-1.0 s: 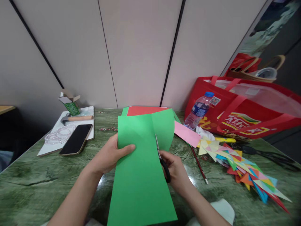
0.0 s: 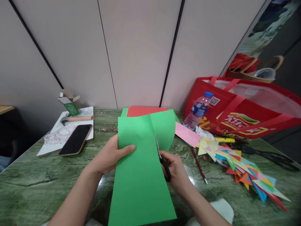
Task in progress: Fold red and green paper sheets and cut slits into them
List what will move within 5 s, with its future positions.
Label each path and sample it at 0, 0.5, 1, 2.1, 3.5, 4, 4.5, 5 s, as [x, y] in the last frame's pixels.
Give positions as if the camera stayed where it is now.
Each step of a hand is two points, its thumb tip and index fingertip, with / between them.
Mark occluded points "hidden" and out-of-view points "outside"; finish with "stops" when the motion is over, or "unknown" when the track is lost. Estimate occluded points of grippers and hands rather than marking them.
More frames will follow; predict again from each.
black-handled scissors: [161, 159] [158, 150] [158, 146] [157, 145] [157, 146] [157, 146] [159, 144] [159, 144]
left hand: [136, 146]/[136, 137] [135, 142]/[136, 139] [137, 146]/[138, 141] stops
right hand: [150, 163]/[151, 163] [148, 167]/[147, 159] [149, 167]/[149, 158] [148, 169]/[149, 160] [148, 168]/[149, 160] [149, 167]/[148, 160] [149, 165]/[150, 156] [149, 166]/[150, 156]

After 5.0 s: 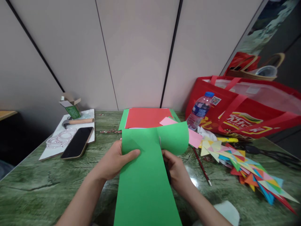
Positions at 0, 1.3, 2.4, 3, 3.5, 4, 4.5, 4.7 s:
black-handled scissors: [161, 146] [165, 161] [166, 160] stops
left hand: [141, 151]/[141, 144] [141, 151]/[141, 144] [143, 154]/[143, 148] [143, 154]/[144, 145] [144, 154]/[144, 147] [144, 158]/[145, 151] stops
right hand: [151, 168]/[152, 158] [152, 167]/[154, 162] [154, 164]/[154, 157] stops

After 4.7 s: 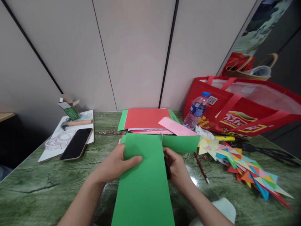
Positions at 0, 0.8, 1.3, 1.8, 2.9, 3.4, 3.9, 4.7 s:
black-handled scissors: [166, 159] [166, 160] [166, 160] [165, 159] [178, 155] [175, 149] [179, 149] hidden
green paper strips: [145, 176] [145, 176] [145, 177] [141, 174] [166, 152] [165, 145] [163, 148] hidden
left hand: [142, 157]/[144, 149] [142, 158]/[143, 150] [142, 158]/[143, 150] [134, 145]/[135, 142] [141, 160]/[144, 148] [142, 160]/[146, 150] [139, 161]/[146, 150] [142, 163]/[151, 151]
right hand: [153, 161]/[154, 154] [153, 163]/[155, 154] [153, 162]/[155, 156] [155, 159]/[156, 154] [173, 158]/[179, 159] [170, 153]/[173, 153] [173, 151]/[173, 147] unknown

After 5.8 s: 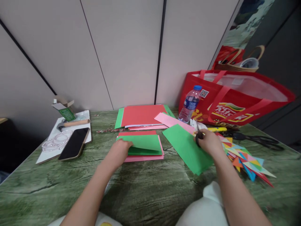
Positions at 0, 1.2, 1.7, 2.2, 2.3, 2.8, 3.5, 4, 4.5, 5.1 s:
black-handled scissors: hidden [168, 143] [163, 147] [169, 144] [171, 141] [186, 133] [183, 136] [144, 171] [147, 166] [149, 164]
creased green paper square: hidden [141, 135] [150, 140] [153, 137] [146, 132] [148, 124] [144, 120] [120, 125] [122, 128] [125, 130]

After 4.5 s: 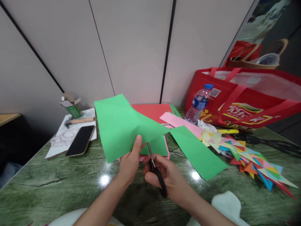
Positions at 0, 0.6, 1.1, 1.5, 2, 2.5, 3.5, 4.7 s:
left hand: [140, 139]/[143, 139] [144, 144]/[146, 143] [145, 143]/[147, 144] [145, 142]/[148, 143] [146, 142]/[149, 148] [145, 143]/[148, 148] [146, 144]/[148, 147] [147, 143]/[151, 149]

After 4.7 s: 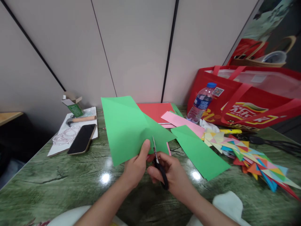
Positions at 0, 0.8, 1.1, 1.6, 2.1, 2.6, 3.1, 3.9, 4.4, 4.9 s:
black-handled scissors: [158, 163] [160, 163] [160, 163] [160, 162] [160, 161] [159, 161] [158, 165] [171, 150] [171, 149] [189, 137]
creased green paper square: [135, 130] [136, 130] [136, 130] [136, 130] [143, 128] [136, 131] [132, 135] [124, 121] [143, 149] [152, 136]
left hand: [148, 142]/[152, 148] [149, 145]/[152, 147] [149, 145]/[150, 146] [149, 145]/[153, 154] [93, 144]/[138, 127] [122, 130]/[125, 121] [126, 140]/[127, 129] [119, 138]/[118, 123] [131, 146]/[135, 132] [131, 143]/[135, 134]
right hand: [146, 171]/[148, 164] [146, 171]/[151, 164] [146, 171]/[150, 164] [146, 169]/[151, 166] [149, 165]/[153, 165] [148, 166]/[152, 166] [150, 178]/[152, 168] [170, 153]/[161, 150] [168, 147]/[160, 147] [174, 143]/[178, 135]

